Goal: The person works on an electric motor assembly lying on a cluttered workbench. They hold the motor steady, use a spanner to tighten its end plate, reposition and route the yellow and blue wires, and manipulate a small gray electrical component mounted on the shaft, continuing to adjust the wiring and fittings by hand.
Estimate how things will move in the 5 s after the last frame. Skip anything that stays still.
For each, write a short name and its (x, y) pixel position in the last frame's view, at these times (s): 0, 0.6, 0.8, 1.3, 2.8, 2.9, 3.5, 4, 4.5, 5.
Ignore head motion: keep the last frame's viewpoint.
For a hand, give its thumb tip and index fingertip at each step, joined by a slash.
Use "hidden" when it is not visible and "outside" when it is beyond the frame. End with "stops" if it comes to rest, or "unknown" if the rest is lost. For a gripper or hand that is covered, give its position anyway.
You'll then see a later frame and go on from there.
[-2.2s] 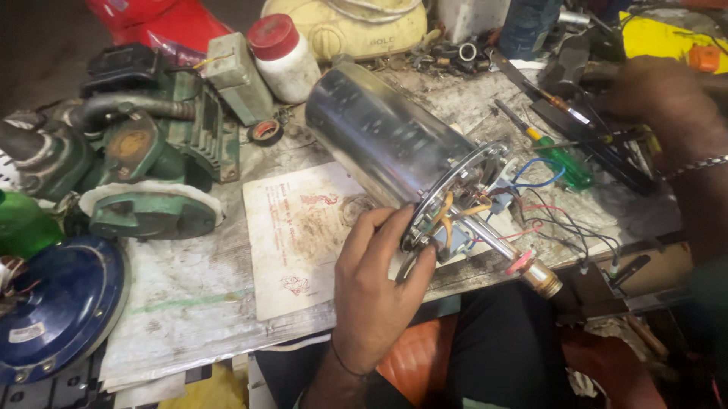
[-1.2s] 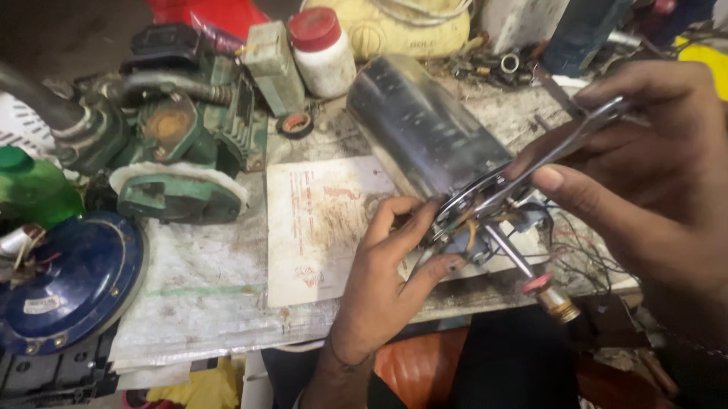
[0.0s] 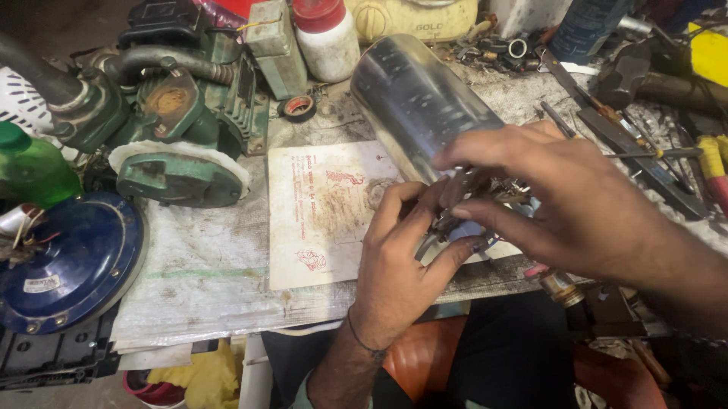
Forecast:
small steel spanner: (457, 191) (467, 173) (476, 204) (464, 210) hidden hidden hidden hidden hidden hidden
pliers with yellow and red handles: (712, 156) (712, 156) (712, 156) (712, 156) (701, 186) (698, 176) (691, 159) (695, 151) stops
thin black and yellow screwdriver: (655, 153) (655, 153) (655, 153) (655, 153) (637, 157) (642, 157) (635, 149) (639, 144) (549, 108) (549, 108)
left hand: (473, 246)/(448, 184) (472, 247)/(444, 182) (474, 248)/(444, 182) (473, 248)/(444, 183) (447, 251)/(419, 192) (446, 251)/(420, 189) (434, 254)/(409, 193) stops
right hand: (461, 222)/(444, 161) (468, 207)/(450, 142) (518, 206)/(491, 188) (533, 207)/(482, 191) (697, 160)/(708, 150) (702, 158)/(715, 151) (677, 197)/(710, 167) (651, 179)/(663, 182) (690, 162)/(692, 176) (693, 169)/(700, 179)

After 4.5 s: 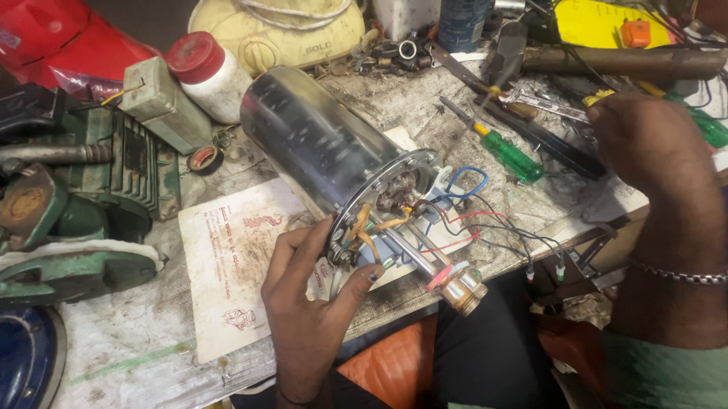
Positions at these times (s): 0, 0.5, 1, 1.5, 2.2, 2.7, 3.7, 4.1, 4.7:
shiny open-ended spanner: hidden hidden (585, 131) (585, 135) (585, 127) (585, 121) (440, 222) (448, 121) (398, 166)
left hand: (376, 272)/(335, 217) (373, 270)/(333, 217) (368, 271)/(328, 219) (368, 271)/(328, 218) (394, 265)/(350, 210) (400, 264)/(353, 207) (404, 261)/(349, 207) (409, 256)/(336, 192) (402, 256)/(347, 207)
right hand: (599, 114)/(605, 126) (602, 120)/(612, 127) (629, 129)/(656, 109) (596, 155)/(613, 155) (579, 129)/(582, 141) (595, 118)/(588, 126) (487, 228)/(495, 218) (457, 192)/(440, 123) (398, 214)/(388, 192)

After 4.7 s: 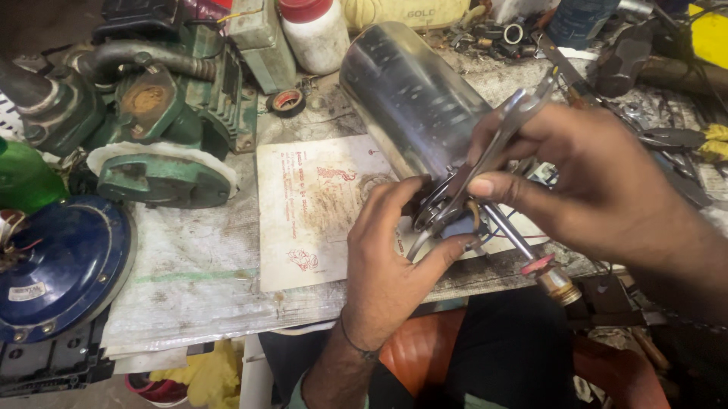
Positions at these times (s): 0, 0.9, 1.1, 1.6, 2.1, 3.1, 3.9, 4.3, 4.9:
shiny open-ended spanner: (495, 148) (423, 201) (442, 201) (422, 216) (347, 291) (639, 160) (628, 158) stops
long steel open-ended spanner: hidden hidden hidden hidden hidden hidden (629, 129) (632, 131) (693, 82)
left hand: (464, 241)/(422, 180) (464, 242)/(424, 195) (463, 241)/(423, 193) (456, 241)/(424, 196) (438, 221)/(413, 192) (433, 230)/(405, 203) (426, 231)/(402, 205) (429, 231)/(402, 204) (440, 229)/(416, 200)
right hand: (482, 196)/(477, 172) (441, 226)/(433, 208) (453, 225)/(445, 213) (452, 222)/(437, 211) (403, 287)/(374, 264) (647, 161)/(644, 149) (658, 144)/(661, 146) (645, 146)/(655, 160) (671, 125)/(673, 115)

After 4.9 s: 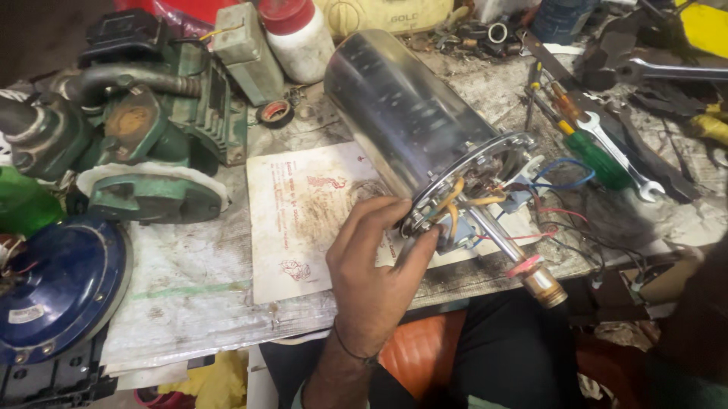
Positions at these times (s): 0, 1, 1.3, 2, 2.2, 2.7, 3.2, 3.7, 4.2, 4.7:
long steel open-ended spanner: (682, 70) (448, 197) hidden hidden hidden (398, 265) (417, 367) hidden hidden hidden
left hand: (432, 231)/(407, 204) (433, 231)/(409, 204) (428, 240)/(410, 216) (421, 237)/(401, 213) (435, 250)/(411, 222) (426, 244)/(410, 200) (410, 251)/(412, 191) (419, 253)/(416, 187) (422, 255)/(445, 220) (417, 247)/(432, 225)
right hand: (664, 115)/(665, 105) (506, 169)/(464, 158) (456, 270)/(432, 238) (396, 239)/(359, 224) (363, 299)/(330, 270) (394, 355)/(354, 316) (411, 308)/(401, 292) (418, 366)/(414, 361) (411, 377)/(401, 370) (412, 381)/(408, 376)

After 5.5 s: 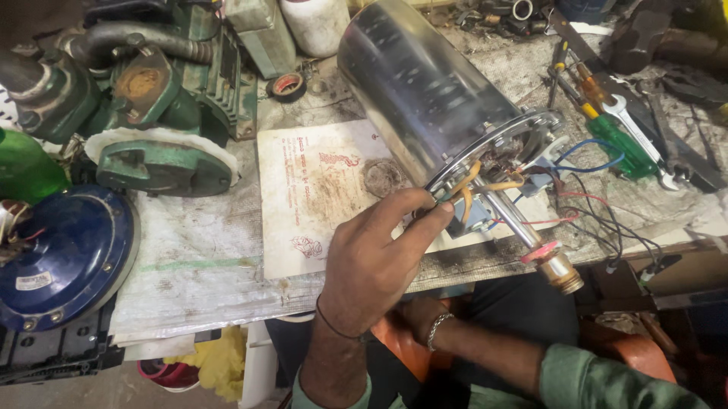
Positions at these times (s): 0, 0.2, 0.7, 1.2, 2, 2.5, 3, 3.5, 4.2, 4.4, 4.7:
long steel open-ended spanner: hidden hidden hidden hidden hidden hidden hidden (476, 359) (604, 102) stops
left hand: (429, 229)/(447, 204) (413, 241)/(451, 207) (430, 244)/(447, 211) (422, 239)/(432, 217) (429, 234)/(435, 221) (428, 243)/(438, 215) (420, 240)/(441, 213) (425, 238)/(444, 213) (417, 241)/(439, 216) (429, 231)/(434, 214) (407, 242)/(436, 216)
right hand: (409, 322)/(401, 315) (396, 284)/(381, 271) (448, 340)/(422, 329) (454, 309)/(427, 295) (456, 312)/(426, 296) (454, 306)/(424, 292) (447, 305)/(429, 288) (527, 391)/(496, 364) (639, 87)/(657, 87) (629, 84)/(645, 90) (629, 83)/(648, 75)

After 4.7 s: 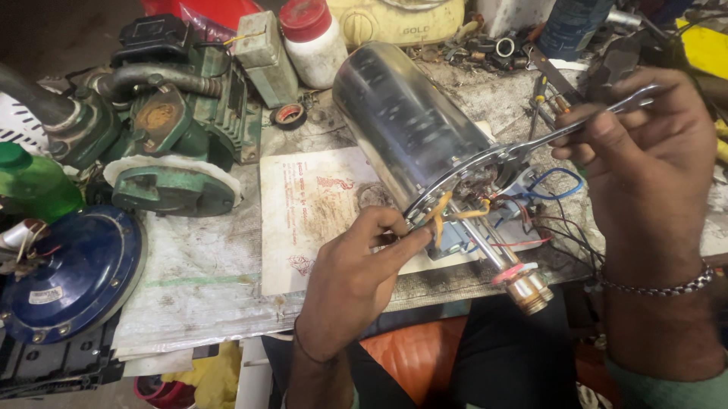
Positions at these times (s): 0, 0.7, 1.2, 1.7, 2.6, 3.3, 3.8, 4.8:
long steel open-ended spanner: (574, 127) (545, 201) (561, 276) (546, 277) (547, 279) (553, 275) (554, 275) (546, 275)
left hand: (400, 259)/(425, 234) (419, 249)/(420, 235) (420, 251)/(426, 233) (422, 253)/(423, 232) (342, 228)/(341, 211) (339, 230)/(323, 214) (420, 254)/(408, 253) (424, 255)/(408, 244)
right hand: (599, 112)/(615, 105) (525, 200)/(538, 151) (498, 327)/(498, 187) (485, 311)/(483, 184) (497, 309)/(511, 181) (508, 309)/(516, 186) (507, 305)/(513, 183) (489, 295)/(494, 186)

